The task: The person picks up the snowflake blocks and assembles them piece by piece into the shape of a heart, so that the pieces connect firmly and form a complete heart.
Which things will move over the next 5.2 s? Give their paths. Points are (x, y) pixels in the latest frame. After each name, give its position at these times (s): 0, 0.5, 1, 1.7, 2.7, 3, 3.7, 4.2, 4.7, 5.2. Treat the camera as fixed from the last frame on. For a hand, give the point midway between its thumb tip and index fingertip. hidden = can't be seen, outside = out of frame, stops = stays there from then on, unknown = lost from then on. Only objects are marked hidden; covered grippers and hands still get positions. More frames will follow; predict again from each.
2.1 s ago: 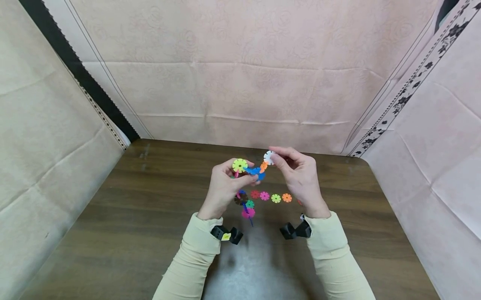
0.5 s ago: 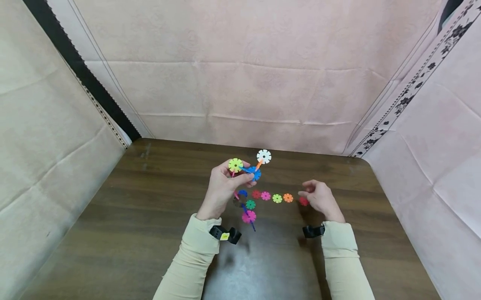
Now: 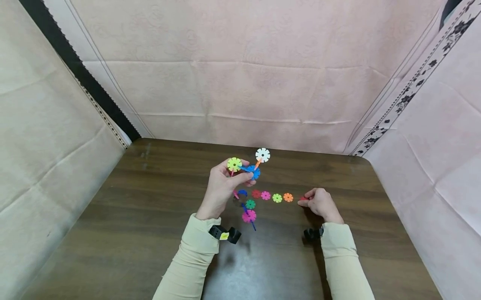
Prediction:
multicolored chain of snowflake blocks: (253, 172) (253, 169) (255, 172) (257, 175) (257, 179) (258, 185) (261, 193) stops
red snowflake block: (304, 198) (293, 179) (280, 165) (276, 162) (272, 161) (274, 167) (281, 177) stops
left hand: (249, 169) (250, 167) (250, 170) (249, 163) (251, 163) (254, 171) (261, 179) stops
right hand: (301, 201) (292, 180) (283, 165) (277, 163) (272, 164) (274, 171) (282, 179) (283, 179) (274, 173) (276, 175)

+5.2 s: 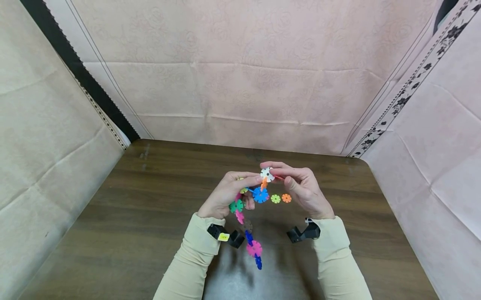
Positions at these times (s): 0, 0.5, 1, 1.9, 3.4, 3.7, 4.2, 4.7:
red snowflake block: (278, 178) (278, 175) (278, 176) (278, 172) (267, 175) (265, 174) (262, 173) (261, 171)
right hand: (275, 175) (276, 174) (276, 174) (274, 167) (275, 170) (275, 180) (279, 195) (279, 199)

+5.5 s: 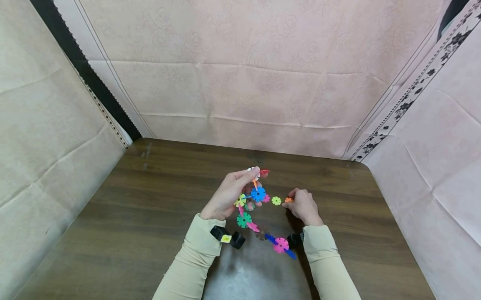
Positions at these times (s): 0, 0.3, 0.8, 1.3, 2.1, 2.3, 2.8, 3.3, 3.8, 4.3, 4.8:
orange snowflake block: (289, 200) (288, 200) (284, 196) (281, 173) (275, 174) stops
right hand: (285, 201) (285, 201) (283, 195) (283, 171) (277, 173) stops

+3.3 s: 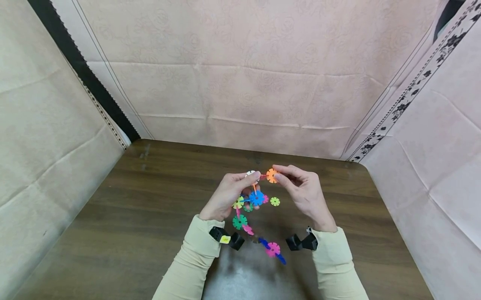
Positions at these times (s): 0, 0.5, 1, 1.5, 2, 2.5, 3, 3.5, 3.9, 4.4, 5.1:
red snowflake block: (263, 177) (263, 177) (264, 178) (264, 176) (264, 175) (257, 175) (254, 173) (251, 175) stops
orange snowflake block: (272, 176) (271, 177) (273, 177) (273, 177) (272, 176) (267, 173) (264, 170) (260, 171) stops
lime green snowflake block: (275, 202) (275, 202) (275, 202) (275, 202) (275, 202) (275, 202) (275, 202) (275, 200) (276, 199) (273, 176) (270, 175)
left hand: (257, 183) (257, 185) (260, 186) (261, 186) (262, 183) (257, 172) (254, 172) (252, 172) (253, 174) (252, 176) (254, 178)
right hand: (273, 174) (271, 175) (273, 173) (273, 173) (274, 172) (273, 175) (273, 198) (273, 201) (274, 200) (274, 179) (271, 177)

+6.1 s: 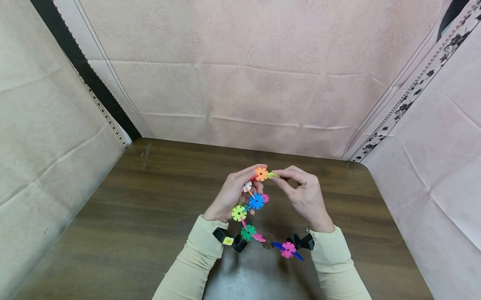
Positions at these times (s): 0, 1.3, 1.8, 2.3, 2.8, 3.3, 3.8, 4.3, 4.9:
multicolored chain of snowflake blocks: (256, 202) (259, 204) (258, 204) (253, 200) (250, 199) (248, 199) (247, 199) (246, 199) (250, 202)
red snowflake block: (253, 180) hidden (255, 181) (247, 178) (243, 177) (240, 177) (238, 177) (239, 177) (244, 180)
orange snowflake block: (261, 174) (265, 176) (262, 174) (254, 171) (250, 170) (247, 170) (245, 170) (246, 171) (251, 173)
lime green snowflake block: (271, 175) (273, 177) (274, 175) (265, 170) (261, 168) (257, 167) (255, 167) (256, 168) (260, 172)
pink snowflake block: (265, 198) (265, 198) (265, 198) (265, 198) (264, 197) (264, 196) (265, 194) (273, 172) (272, 172)
left hand: (260, 169) (264, 171) (260, 175) (252, 173) (248, 169) (246, 169) (244, 168) (246, 166) (250, 168)
right hand: (270, 178) (272, 181) (274, 177) (267, 186) (261, 198) (261, 198) (262, 195) (274, 171) (272, 171)

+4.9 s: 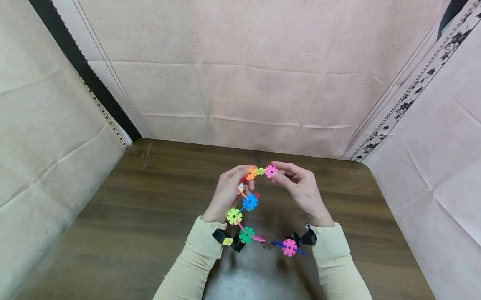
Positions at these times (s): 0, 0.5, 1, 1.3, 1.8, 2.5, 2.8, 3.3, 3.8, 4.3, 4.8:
multicolored chain of snowflake blocks: (250, 203) (250, 205) (250, 206) (251, 206) (249, 210) (247, 214) (239, 216) (244, 209) (246, 210) (248, 210) (250, 211)
red snowflake block: (243, 180) (245, 183) (244, 183) (244, 183) (242, 185) (237, 198) (231, 199) (225, 195) (226, 195) (229, 195) (231, 196)
orange snowflake block: (251, 173) (253, 177) (252, 177) (251, 176) (250, 179) (243, 191) (236, 190) (227, 186) (228, 185) (231, 185) (232, 186)
lime green snowflake block: (260, 172) (261, 174) (260, 174) (260, 174) (259, 177) (251, 184) (243, 183) (231, 176) (232, 175) (235, 176) (237, 177)
pink snowflake block: (271, 172) (272, 175) (270, 175) (270, 174) (268, 177) (258, 179) (252, 177) (239, 169) (238, 167) (241, 169) (244, 170)
left hand: (250, 168) (255, 173) (255, 173) (253, 174) (253, 175) (255, 178) (248, 178) (236, 174) (235, 172) (238, 173) (241, 173)
right hand: (272, 171) (271, 173) (270, 173) (271, 172) (269, 175) (260, 177) (267, 173) (263, 193) (253, 197) (256, 196) (258, 195)

